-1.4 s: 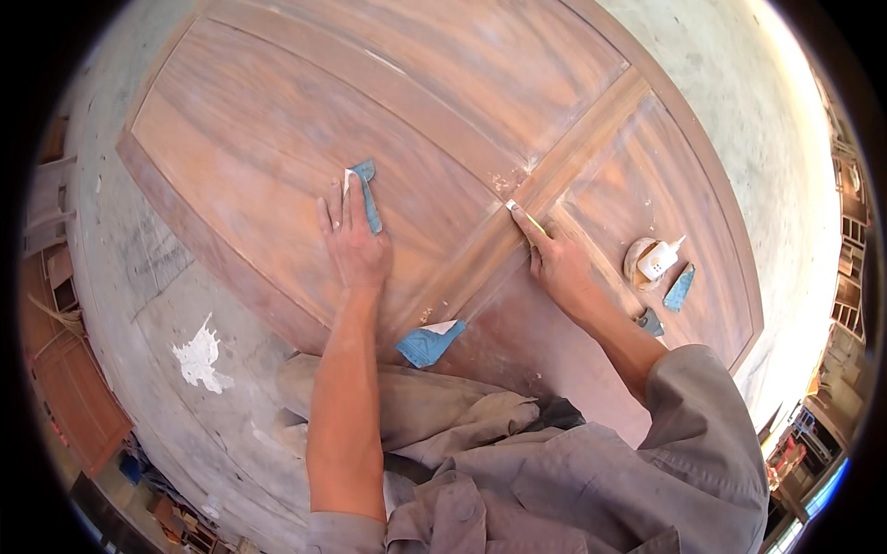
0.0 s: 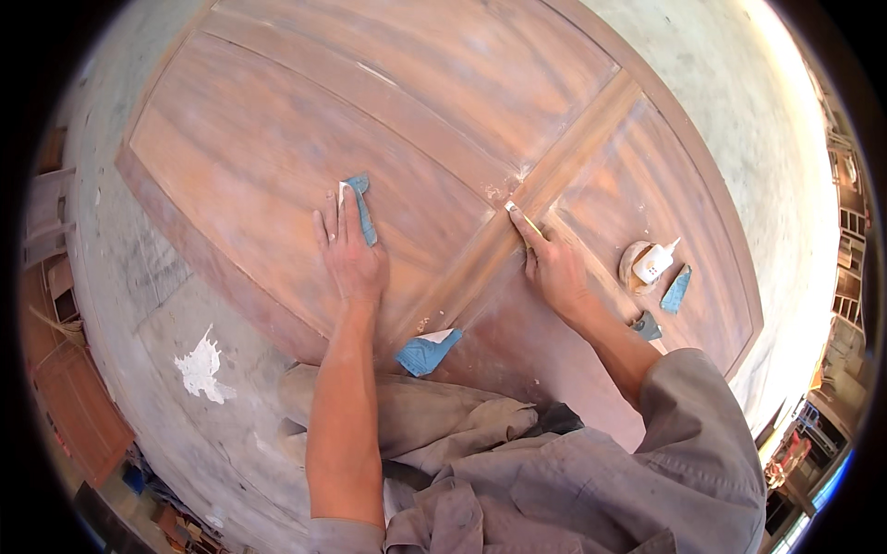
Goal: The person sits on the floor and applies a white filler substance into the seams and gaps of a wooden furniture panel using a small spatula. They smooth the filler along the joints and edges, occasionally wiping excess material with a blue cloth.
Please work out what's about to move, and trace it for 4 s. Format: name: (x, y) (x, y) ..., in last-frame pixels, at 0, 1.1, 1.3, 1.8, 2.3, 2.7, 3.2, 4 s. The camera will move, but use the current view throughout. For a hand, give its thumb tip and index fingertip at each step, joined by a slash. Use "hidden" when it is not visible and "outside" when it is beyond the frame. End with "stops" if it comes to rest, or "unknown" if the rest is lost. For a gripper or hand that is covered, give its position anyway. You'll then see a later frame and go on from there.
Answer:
yellow-handled metal scraper: (523, 220) (522, 202) (522, 198) (537, 77) stops
folded blue and white sandpaper: (362, 205) (359, 205) (363, 206) (426, 244) (503, 231) (517, 210) (505, 227) (500, 236)
left hand: (362, 228)/(345, 188) (363, 228)/(344, 190) (363, 229)/(349, 188) (427, 268)/(421, 220) (488, 247)/(503, 200) (489, 241)/(513, 188) (485, 250)/(506, 200) (487, 247)/(505, 200)
right hand: (532, 246)/(512, 210) (531, 233)/(515, 195) (536, 214)/(518, 177) (539, 100)/(549, 69) stops

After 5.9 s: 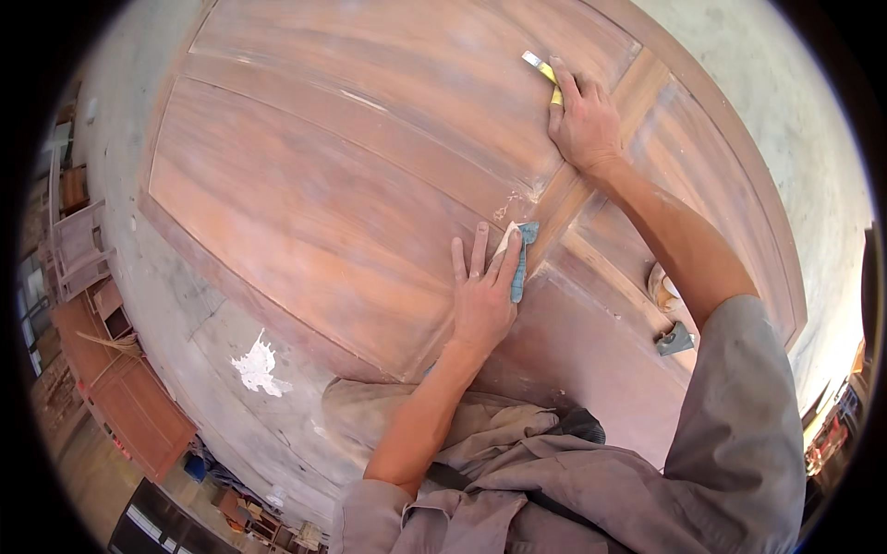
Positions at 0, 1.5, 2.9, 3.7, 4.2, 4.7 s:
folded blue and white sandpaper: (520, 255) (516, 264) (534, 249) (539, 240) (509, 268) (530, 249)
left hand: (506, 257)/(513, 209) (507, 275)/(516, 227) (513, 277)/(529, 232) (516, 264)/(534, 217) (502, 285)/(508, 242) (511, 272)/(522, 224)

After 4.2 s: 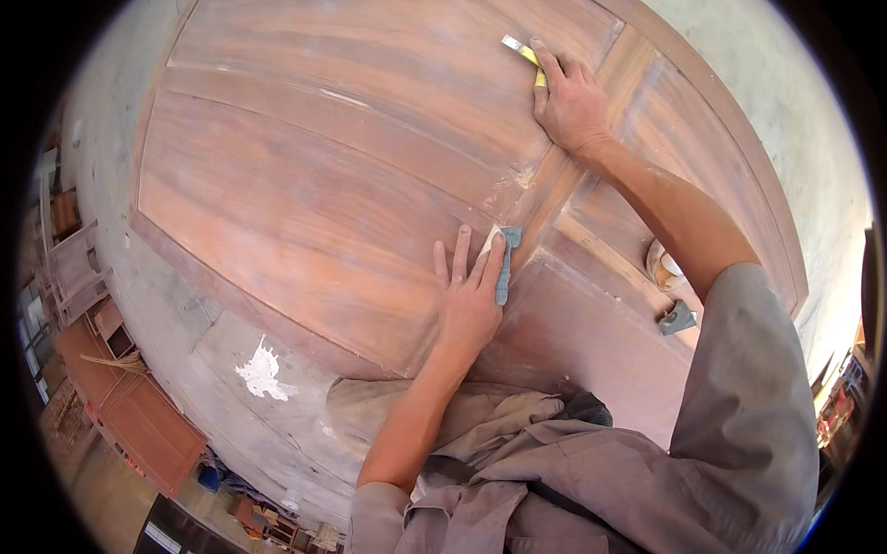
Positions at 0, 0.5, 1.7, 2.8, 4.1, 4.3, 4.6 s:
yellow-handled metal scraper: (527, 54) (525, 53) (541, 203) (533, 211) (530, 213) (536, 225) (530, 218)
folded blue and white sandpaper: (504, 258) (524, 237) (325, 423) (324, 406) stops
left hand: (499, 275)/(502, 231) (507, 261)/(514, 212) (329, 420)/(313, 413) (326, 405)/(319, 402) stops
right hand: (541, 85)/(534, 45) (537, 85)/(531, 44) (552, 215)/(530, 181) (548, 231)/(523, 201) (546, 231)/(519, 200) stops

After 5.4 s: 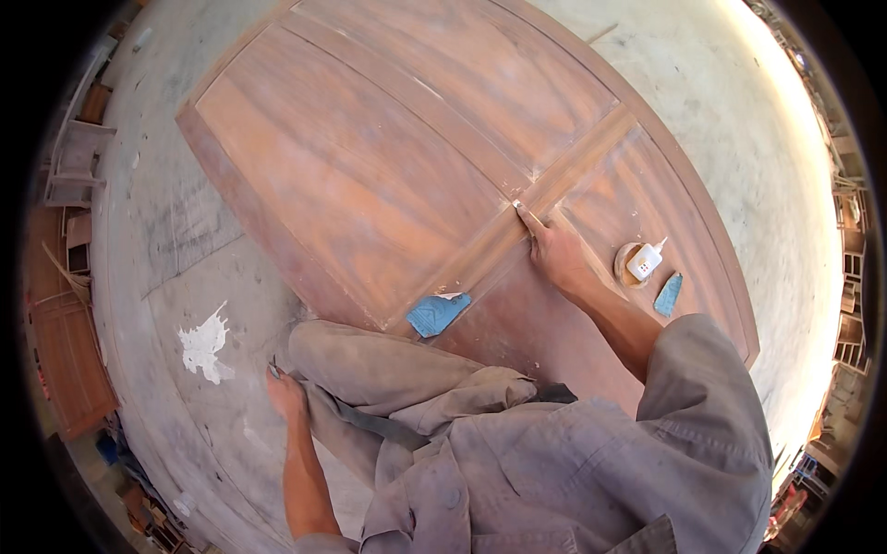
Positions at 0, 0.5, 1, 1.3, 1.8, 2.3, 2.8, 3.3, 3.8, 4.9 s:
yellow-handled metal scraper: (527, 219) (533, 217) (539, 208) (538, 202) (542, 206) (543, 208) (542, 206) (543, 209) (541, 212) (544, 203)
right hand: (537, 231)/(522, 202) (542, 232)/(530, 201) (548, 229)/(534, 195) (547, 225)/(533, 192) (549, 226)/(537, 194) (549, 224)/(538, 193) (549, 220)/(538, 189) (547, 221)/(536, 190) (551, 229)/(539, 196) (553, 227)/(543, 192)

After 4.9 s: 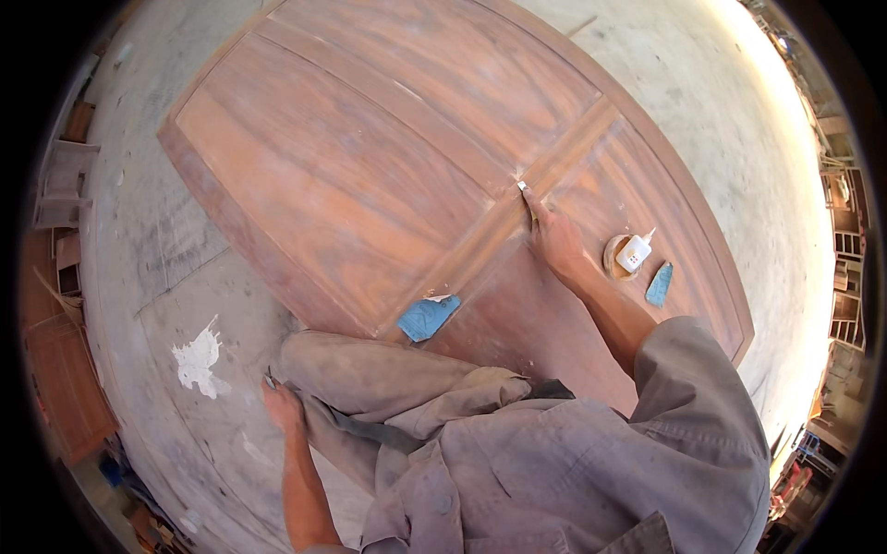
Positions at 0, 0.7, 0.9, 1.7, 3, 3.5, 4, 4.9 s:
yellow-handled metal scraper: (528, 201) (531, 210) (530, 210) (534, 209) (525, 210) (521, 216) (512, 215) hidden
folded blue and white sandpaper: (270, 379) (271, 382) (271, 383) (270, 384) (271, 382) (273, 382) (268, 383) (491, 226)
right hand: (539, 224)/(526, 189) (539, 222)/(526, 191) (538, 223)/(525, 190) (542, 224)/(528, 192) (534, 222)/(519, 190) (529, 231)/(514, 199) (520, 227)/(510, 197) (553, 136)/(564, 108)

